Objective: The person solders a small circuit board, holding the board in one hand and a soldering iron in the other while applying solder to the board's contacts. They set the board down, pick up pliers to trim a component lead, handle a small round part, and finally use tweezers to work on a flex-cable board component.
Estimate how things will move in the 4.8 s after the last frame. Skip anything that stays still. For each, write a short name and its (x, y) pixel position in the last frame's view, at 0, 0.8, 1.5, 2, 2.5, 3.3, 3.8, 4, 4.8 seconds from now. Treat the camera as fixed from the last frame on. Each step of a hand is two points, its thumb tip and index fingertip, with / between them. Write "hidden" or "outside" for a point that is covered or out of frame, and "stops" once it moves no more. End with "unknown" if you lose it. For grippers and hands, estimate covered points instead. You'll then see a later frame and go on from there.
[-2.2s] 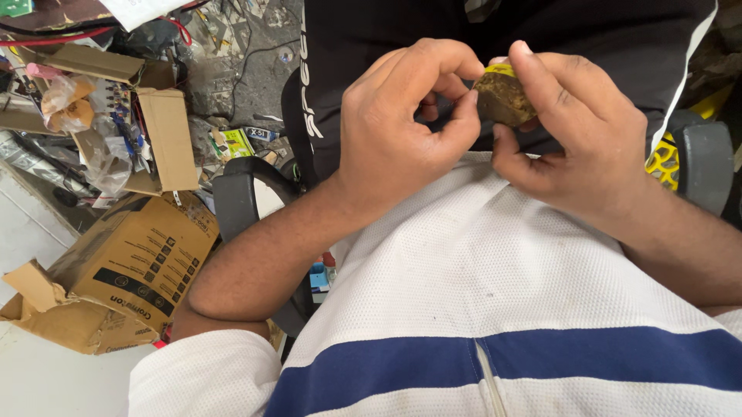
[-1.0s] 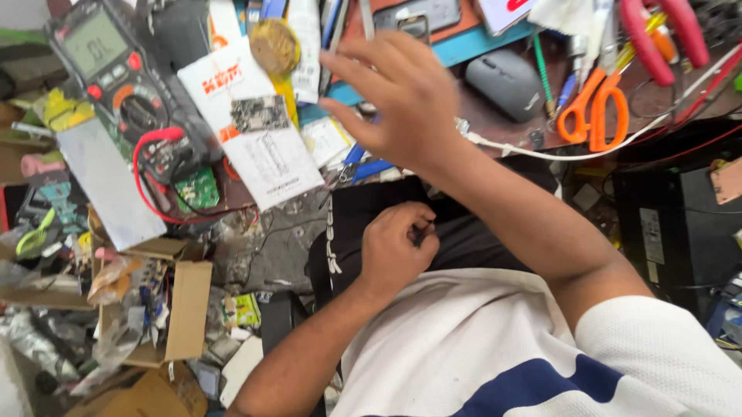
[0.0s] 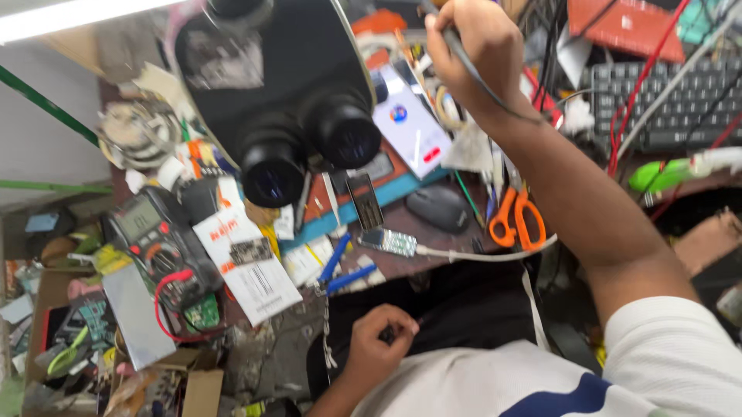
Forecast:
gray soldering iron: hidden (564, 239) (608, 185) hidden hidden hidden (511, 280) (496, 285) (478, 316)
small round speaker with thin wires: (390, 334) hidden hidden hidden (457, 314) (438, 293) (412, 315) hidden hidden
left hand: (410, 327)/(408, 326) (429, 331)/(419, 323) (472, 295)/(462, 292) (465, 304)/(458, 307) (478, 303)/(475, 305) (455, 277)/(452, 277) (426, 310)/(425, 310) (419, 314)/(418, 313) (422, 337)/(422, 337)

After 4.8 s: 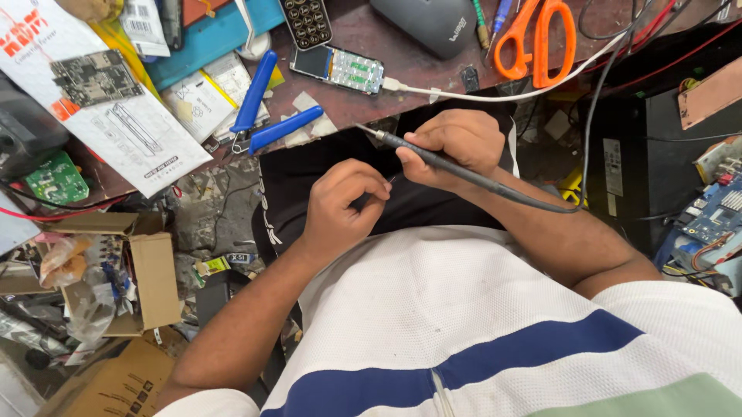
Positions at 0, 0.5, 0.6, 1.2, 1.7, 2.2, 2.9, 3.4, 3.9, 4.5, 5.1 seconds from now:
gray soldering iron: (452, 168) (448, 168) (457, 157) (470, 130) (484, 126) (479, 115) (475, 117) (471, 120) (482, 121) (499, 125) (499, 122)
left hand: (380, 193)/(380, 193) (380, 196)/(379, 196) (379, 192)/(376, 193) (385, 183)/(380, 187) (383, 172)/(379, 175) (356, 153)/(353, 154) (307, 135)/(304, 137) unknown
right hand: (395, 145)/(417, 139) (406, 152)/(422, 147) (414, 140)/(425, 143) (428, 116)/(428, 125) (438, 111)/(439, 111) (446, 103)/(450, 105) (435, 96)/(441, 105) (426, 96)/(430, 106) (444, 101)/(443, 107) (463, 103)/(455, 103) (462, 102)/(456, 100)

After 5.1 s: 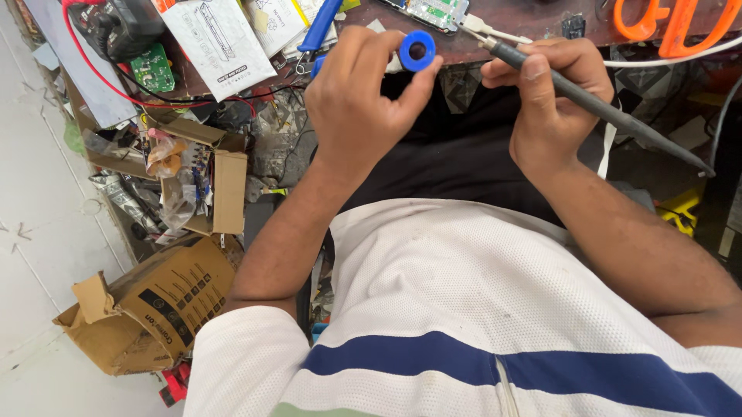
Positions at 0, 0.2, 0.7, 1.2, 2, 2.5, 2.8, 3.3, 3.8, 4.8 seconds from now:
gray soldering iron: (576, 94) (590, 96) (577, 108) (569, 107) (567, 108) (592, 90) (597, 88) (603, 89) (624, 66) (582, 125)
blue solder wire spool: (416, 51) (424, 72) (407, 69) (407, 72) (408, 74) (414, 63) (410, 52) (418, 49) hidden hidden
left hand: (437, 56)/(405, 36) (429, 104)/(414, 72) (421, 108)/(395, 65) (421, 106)/(394, 64) (424, 107)/(397, 66) (427, 92)/(404, 51) (423, 70)/(396, 42) (366, 104)/(366, 62) (422, 137)/(422, 108) (422, 119)/(440, 125)
right hand: (535, 60)/(532, 58) (557, 67)/(552, 57) (536, 84)/(536, 75) (526, 86)/(527, 75) (521, 85)/(523, 73) (559, 70)/(567, 57) (563, 67)/(567, 57) (576, 68)/(576, 56) (640, 90)/(599, 98) (577, 106)/(558, 128)

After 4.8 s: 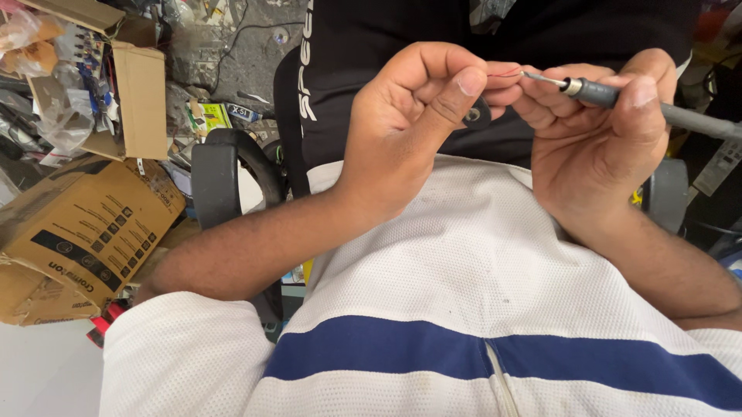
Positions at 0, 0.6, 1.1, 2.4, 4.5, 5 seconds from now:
gray soldering iron: (643, 105) (640, 106) (645, 100) (636, 100) outside outside
right hand: (647, 80)/(608, 102) (644, 83)/(614, 98) (651, 87)/(605, 102) (643, 88)/(611, 97) outside/(723, 56) outside/(720, 67)

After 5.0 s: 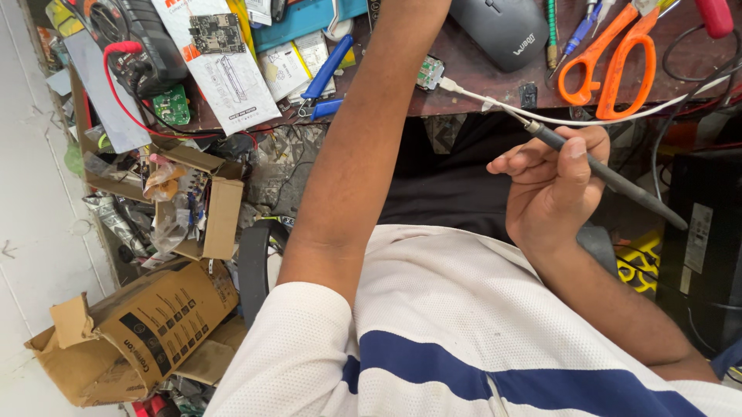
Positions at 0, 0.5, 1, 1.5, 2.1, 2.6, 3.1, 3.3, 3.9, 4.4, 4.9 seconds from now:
gray soldering iron: (589, 162) (616, 162) (600, 155) (578, 149) (551, 157) (546, 134) (491, 115) (488, 113) (496, 151) (540, 154) (563, 105)
small round speaker with thin wires: hidden hidden (413, 125) (412, 142) (428, 155) (416, 143) hidden hidden hidden hidden hidden
opened phone with exposed circuit board: (429, 72) (429, 72) (429, 72) (429, 72) (429, 72) (429, 72) (429, 72) (429, 72) (411, 65) (414, 66) (408, 65)
white charging cable: (551, 120) (551, 120) (551, 120) (551, 120) (551, 120) (551, 120) (602, 122) (588, 127) (591, 132) (639, 140) (666, 54)
right hand: (581, 140)/(564, 147) (608, 143)/(588, 141) (584, 149)/(594, 123) (569, 154)/(570, 122) (511, 151)/(538, 139) (487, 121)/(524, 116) (455, 92)/(470, 97) (459, 95)/(472, 106) (469, 127)/(477, 141) (500, 131)/(522, 151) (507, 5)/(550, 29)

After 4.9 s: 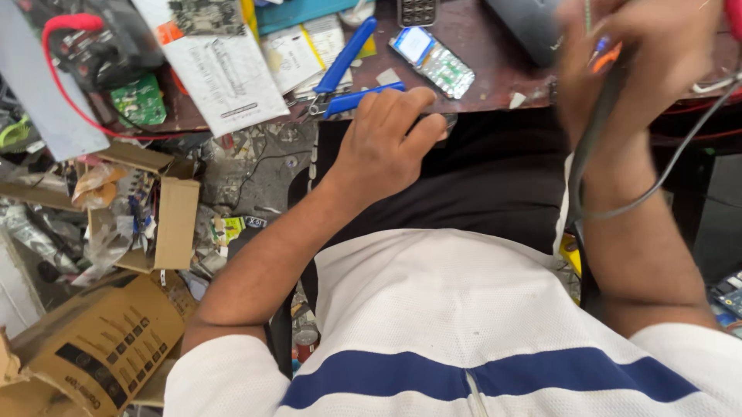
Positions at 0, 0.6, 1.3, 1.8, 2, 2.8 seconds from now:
gray soldering iron: (601, 104) (506, 125) (546, 117) (572, 112) (573, 111) (530, 138)
opened phone with exposed circuit board: (432, 60) (450, 80) (471, 76) (478, 93) (477, 92) (469, 145)
left hand: (440, 127)/(436, 117) (403, 74)/(394, 70) (460, 103)/(439, 46) (450, 89)/(449, 55) (443, 86)/(446, 62) (467, 108)/(480, 100)
right hand: (547, 5)/(593, 31) (455, 111)/(494, 115) (495, 82)/(535, 99) (513, 90)/(557, 98) (505, 83)/(553, 90) (497, 128)/(523, 131)

